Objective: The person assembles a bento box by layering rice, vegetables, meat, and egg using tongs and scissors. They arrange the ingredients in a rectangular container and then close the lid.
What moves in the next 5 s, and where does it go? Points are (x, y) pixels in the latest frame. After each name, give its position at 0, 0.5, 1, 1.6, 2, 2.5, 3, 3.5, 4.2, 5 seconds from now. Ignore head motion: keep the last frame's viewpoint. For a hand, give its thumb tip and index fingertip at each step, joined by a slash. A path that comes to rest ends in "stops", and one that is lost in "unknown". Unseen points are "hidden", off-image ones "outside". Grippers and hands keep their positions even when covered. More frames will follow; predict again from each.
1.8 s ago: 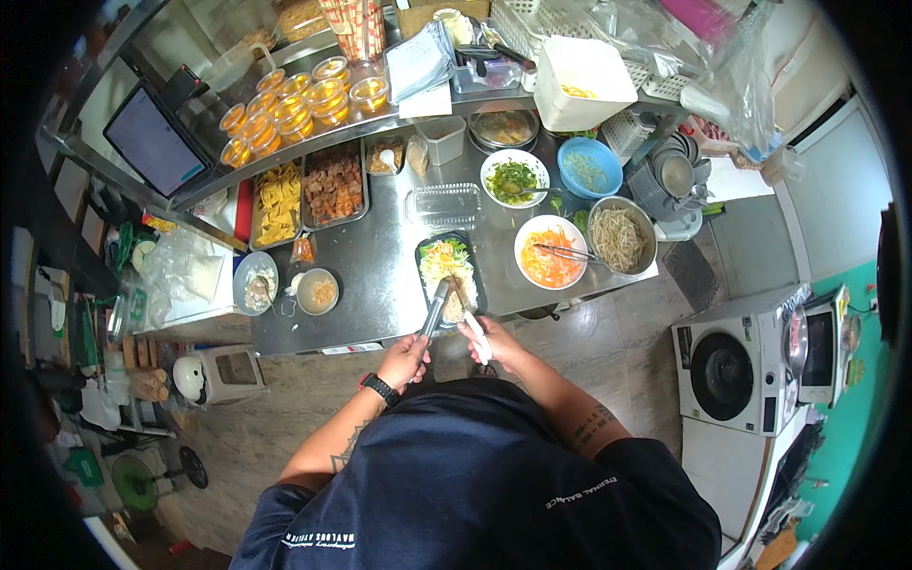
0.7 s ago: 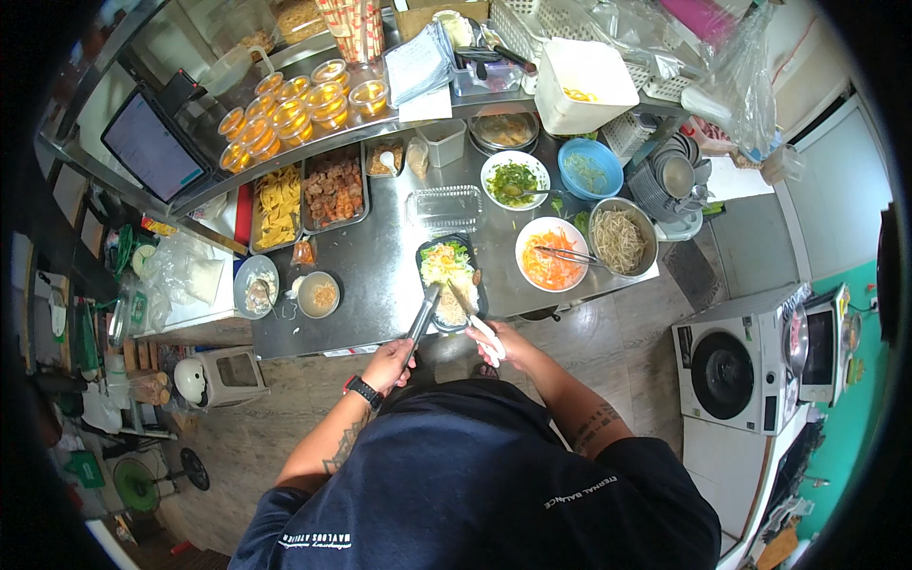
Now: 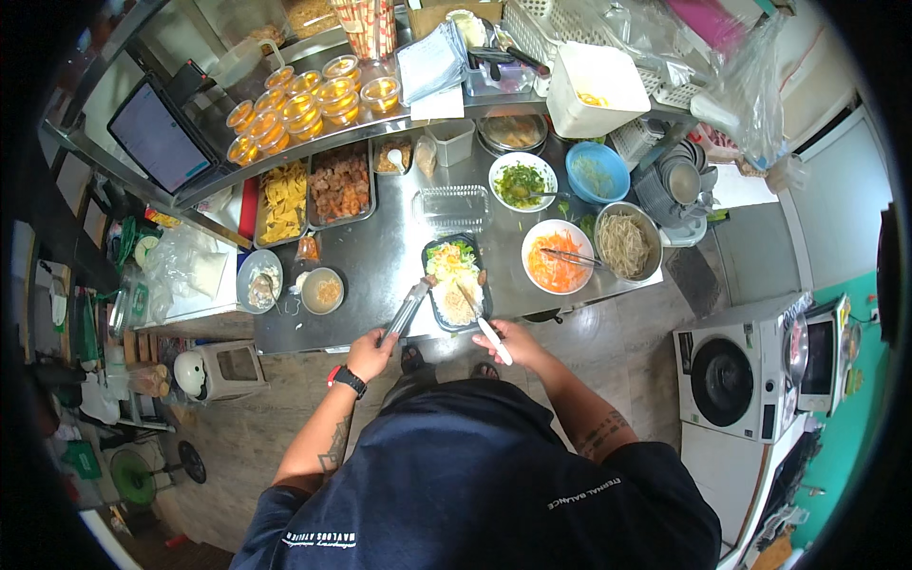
metal tongs: (406, 311) (421, 319) (425, 318) (418, 321) (416, 320) (414, 320) (331, 218) (350, 211) (392, 268) (428, 320)
white-handled kitchen scissors: (482, 323) (477, 329) (482, 328) (502, 316) (500, 315) (499, 309) (506, 335) (503, 338) (501, 343) (476, 321)
piece of grilled meat: (430, 281) (444, 287) (452, 289) (442, 291) (441, 289) (440, 291) (443, 291) (443, 291) (443, 291) hidden
piece of grilled meat: hidden hidden hidden hidden hidden hidden hidden (362, 188) (417, 231) (453, 285)
left hand: (394, 334)/(390, 343) (408, 339)/(408, 353) (415, 338)/(412, 349) (411, 345)/(398, 341) (409, 345)/(395, 340) (408, 343)/(394, 337) (340, 230)/(328, 234) (347, 224)/(333, 225) (378, 287)/(378, 299) (416, 339)/(415, 350)
right hand: (473, 338)/(480, 333) (467, 338)/(468, 340) (475, 343)/(482, 342) (493, 336)/(513, 320) (497, 339)/(511, 317) (494, 332)/(509, 307) (500, 350)/(522, 327) (495, 360)/(515, 340) (489, 358)/(508, 340) (465, 331)/(471, 336)

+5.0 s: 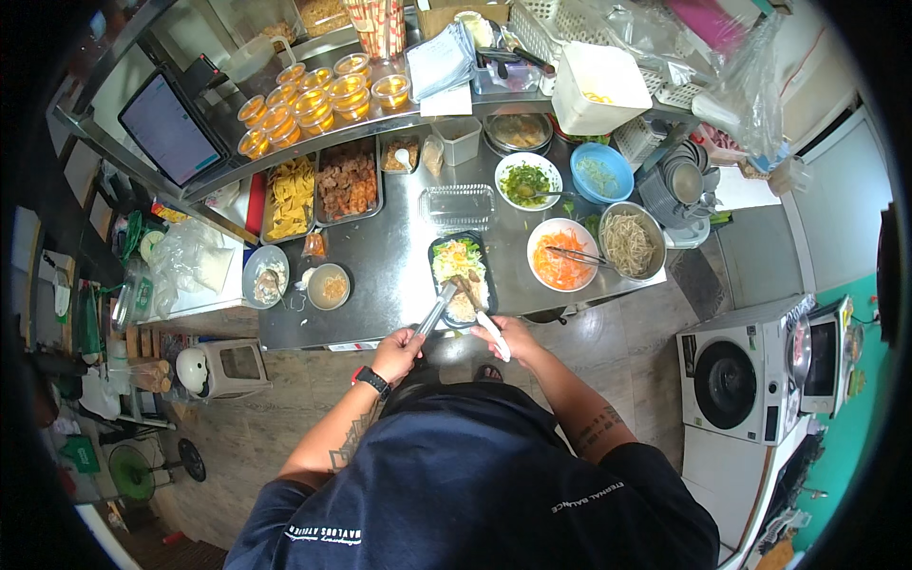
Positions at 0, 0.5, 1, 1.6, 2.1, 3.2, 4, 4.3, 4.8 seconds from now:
metal tongs: (433, 316) (426, 313) (430, 317) (420, 312) (420, 322) (412, 326) (331, 217) (329, 218) (434, 319)
white-handled kitchen scissors: (482, 318) (489, 316) (482, 320) (492, 319) (490, 326) (491, 337) (489, 348) (489, 346) (498, 334)
piece of grilled meat: hidden hidden hidden hidden hidden hidden hidden (342, 192) (466, 286)
left hand: (421, 335)/(420, 347) (408, 330)/(406, 339) (409, 335)/(409, 347) (402, 324)/(403, 331) (402, 332)/(404, 340) (390, 336)/(393, 348) (329, 233)/(319, 236) (324, 236)/(322, 246) (413, 336)/(421, 346)
right hand: (470, 328)/(476, 333) (485, 329)/(483, 331) (474, 331)/(477, 335) (484, 331)/(490, 334) (485, 341)/(487, 337) (486, 355)/(490, 345) (477, 366)/(488, 349) (472, 360)/(485, 345) (486, 348)/(489, 341)

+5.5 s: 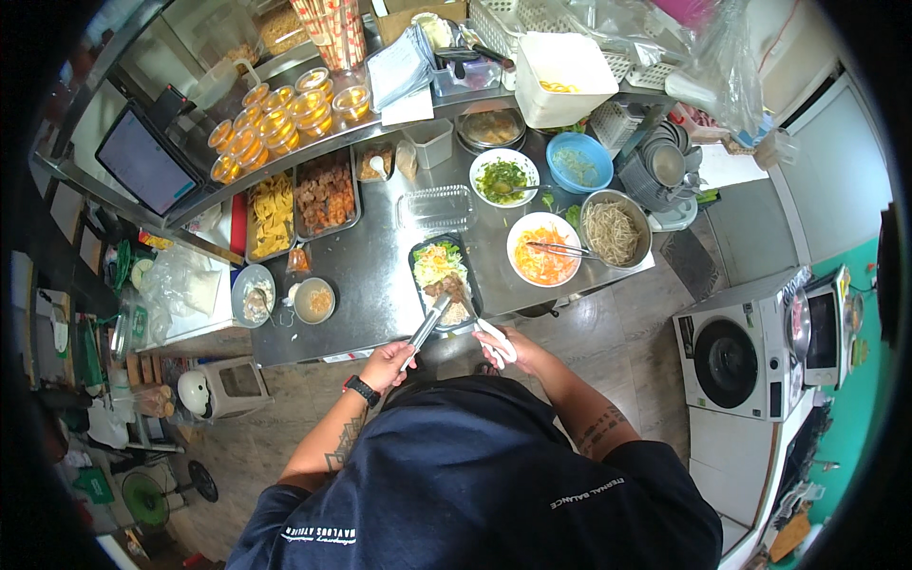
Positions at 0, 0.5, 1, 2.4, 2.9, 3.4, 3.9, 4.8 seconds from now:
metal tongs: (429, 323) (424, 322) (427, 323) (431, 326) (430, 324) (333, 282) (300, 226) (314, 233)
white-handled kitchen scissors: (482, 323) (487, 324) (471, 331) (486, 333) (494, 336) (500, 335) (496, 347) (505, 335)
left hand: (410, 346)/(416, 354) (407, 339)/(410, 348) (414, 344)/(416, 355) (420, 348)/(418, 356) (420, 348)/(409, 338) (332, 301)/(320, 297) (302, 237)/(298, 252) (315, 245)/(325, 258)
right hand: (476, 334)/(475, 339) (479, 338)/(484, 337) (461, 337)/(461, 344) (481, 351)/(487, 344) (488, 354)/(493, 342) (486, 352)/(494, 336) (481, 361)/(493, 344) (491, 350)/(497, 336)

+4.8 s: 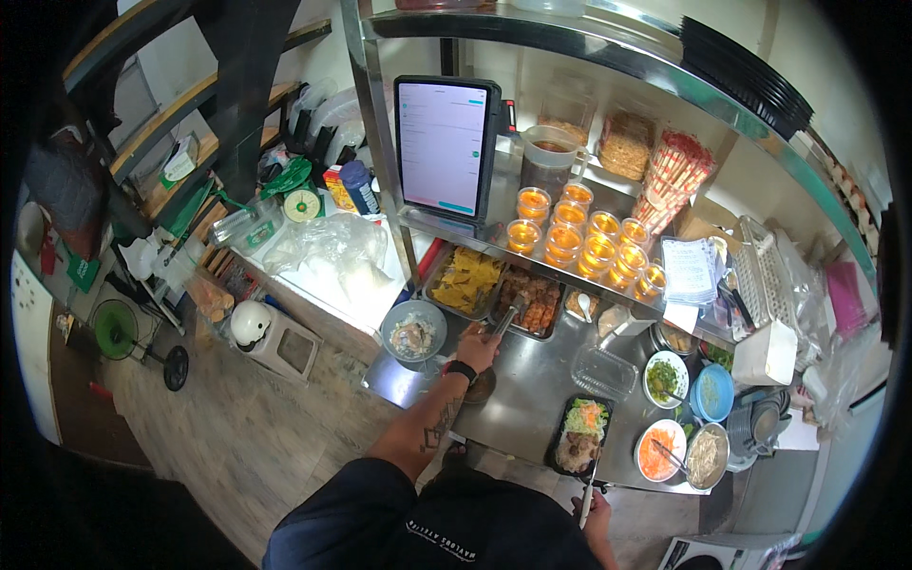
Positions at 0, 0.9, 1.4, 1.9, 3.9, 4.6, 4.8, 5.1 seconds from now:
metal tongs: (503, 322) (502, 332) (514, 369) (540, 459) (530, 459) (523, 462) stops
white-handled kitchen scissors: (589, 494) (596, 484) (597, 486) (570, 490) (570, 488) (549, 479) stops
piece of grilled meat: (519, 299) (520, 304) (546, 346) (574, 441) (561, 439) stops
left hand: (499, 333)/(495, 348) (499, 341)/(499, 353) (496, 388)/(492, 395) (518, 470)/(517, 479) (510, 473)/(506, 482) (506, 475)/(502, 484) stops
right hand: (571, 500)/(581, 491) (581, 489)/(587, 484) (579, 491)/(589, 484) (560, 498)/(559, 491) (561, 492)/(552, 491) (540, 479)/(536, 483) (541, 484)/(541, 485) (544, 485)/(542, 486)

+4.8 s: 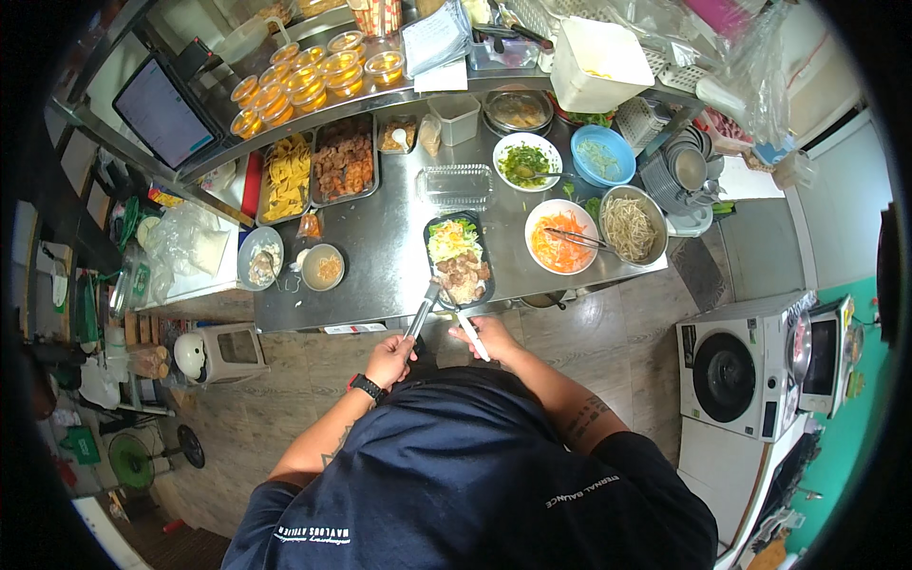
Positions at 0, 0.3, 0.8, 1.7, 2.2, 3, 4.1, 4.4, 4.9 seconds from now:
metal tongs: (420, 315) (414, 317) (339, 227) (317, 198) (328, 201) (315, 204) (329, 202) (330, 198) (349, 191)
white-handled kitchen scissors: (463, 319) (463, 320) (483, 327) (505, 330) (500, 323) (506, 326) (511, 326) stops
left hand: (410, 338)/(412, 349) (404, 341)/(409, 349) (337, 250)/(338, 266) (316, 207)/(304, 216) (325, 210)/(313, 211) (311, 217)/(297, 220) (327, 211)/(313, 212) (329, 205)/(316, 207) (346, 195)/(331, 193)
right hand: (449, 331)/(459, 332) (451, 332)/(458, 333) (473, 345)/(475, 332) (487, 338)/(491, 330) (483, 337)/(488, 326) (491, 340)/(496, 329) (496, 340)/(501, 330) stops

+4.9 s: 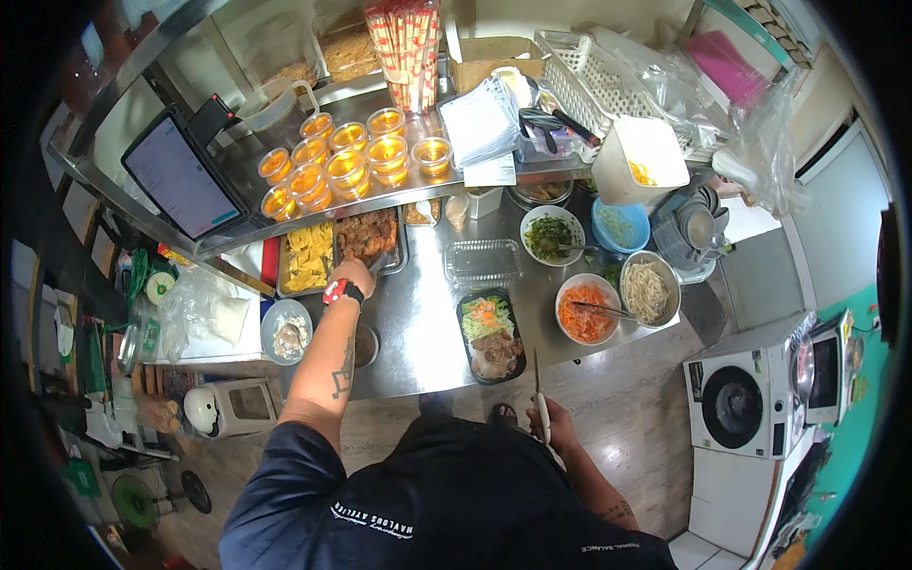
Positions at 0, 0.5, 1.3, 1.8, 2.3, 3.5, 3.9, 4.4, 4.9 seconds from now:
metal tongs: (375, 265) (370, 269) (371, 263) (379, 272) (417, 308) (429, 317) (436, 325) (407, 320) (358, 308)
white-handled kitchen scissors: (540, 399) (542, 398) (537, 397) (520, 385) (462, 329) (482, 333) (485, 334) (458, 325) (411, 297)
orange-brown grilled sausage: hidden (386, 250) (386, 250) (398, 247) (437, 265) (453, 279) (462, 286) (431, 284) (386, 270)
left hand: (373, 270)/(355, 267) (370, 273)/(367, 289) (369, 266)/(360, 282) (369, 287)/(374, 295) (406, 338)/(416, 342) (419, 347)/(426, 348) (424, 353)/(430, 356) (394, 348)/(402, 354) (347, 326)/(355, 331)
right hand: (525, 412)/(530, 401) (527, 410)/(531, 401) (526, 410)/(530, 399) (507, 400)/(514, 383) (444, 348)/(456, 318) (470, 347)/(474, 346) (470, 345)/(473, 347) (445, 336)/(449, 336) (395, 306)/(406, 308)

